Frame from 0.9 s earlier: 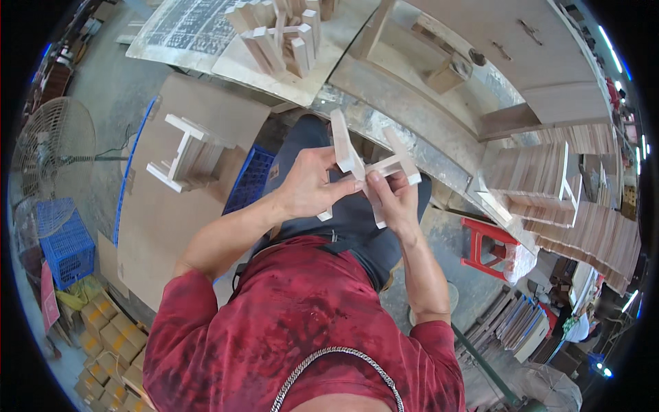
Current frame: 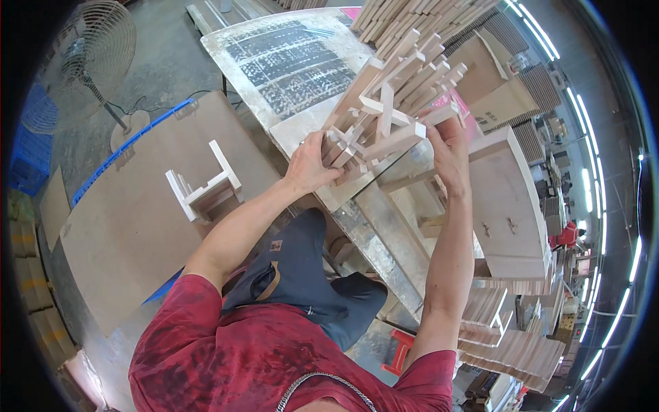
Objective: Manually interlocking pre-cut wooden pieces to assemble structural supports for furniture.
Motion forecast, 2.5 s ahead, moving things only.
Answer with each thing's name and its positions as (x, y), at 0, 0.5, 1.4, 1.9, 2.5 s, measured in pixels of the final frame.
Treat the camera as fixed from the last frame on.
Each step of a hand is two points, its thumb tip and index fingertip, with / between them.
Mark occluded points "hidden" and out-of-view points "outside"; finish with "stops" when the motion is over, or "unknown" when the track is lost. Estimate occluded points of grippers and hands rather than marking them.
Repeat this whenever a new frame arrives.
wooden cross-braced leg support: (385, 113) (369, 123) (364, 139) (358, 147) (354, 139)
left hand: (339, 169)/(322, 131) (337, 169)/(322, 133) (341, 179)/(318, 142) (347, 186)/(320, 141) (343, 184)/(320, 140)
right hand: (427, 121)/(424, 113) (405, 132)/(403, 124) (389, 143)/(391, 152) (391, 143)/(397, 155) (360, 146)/(362, 155)

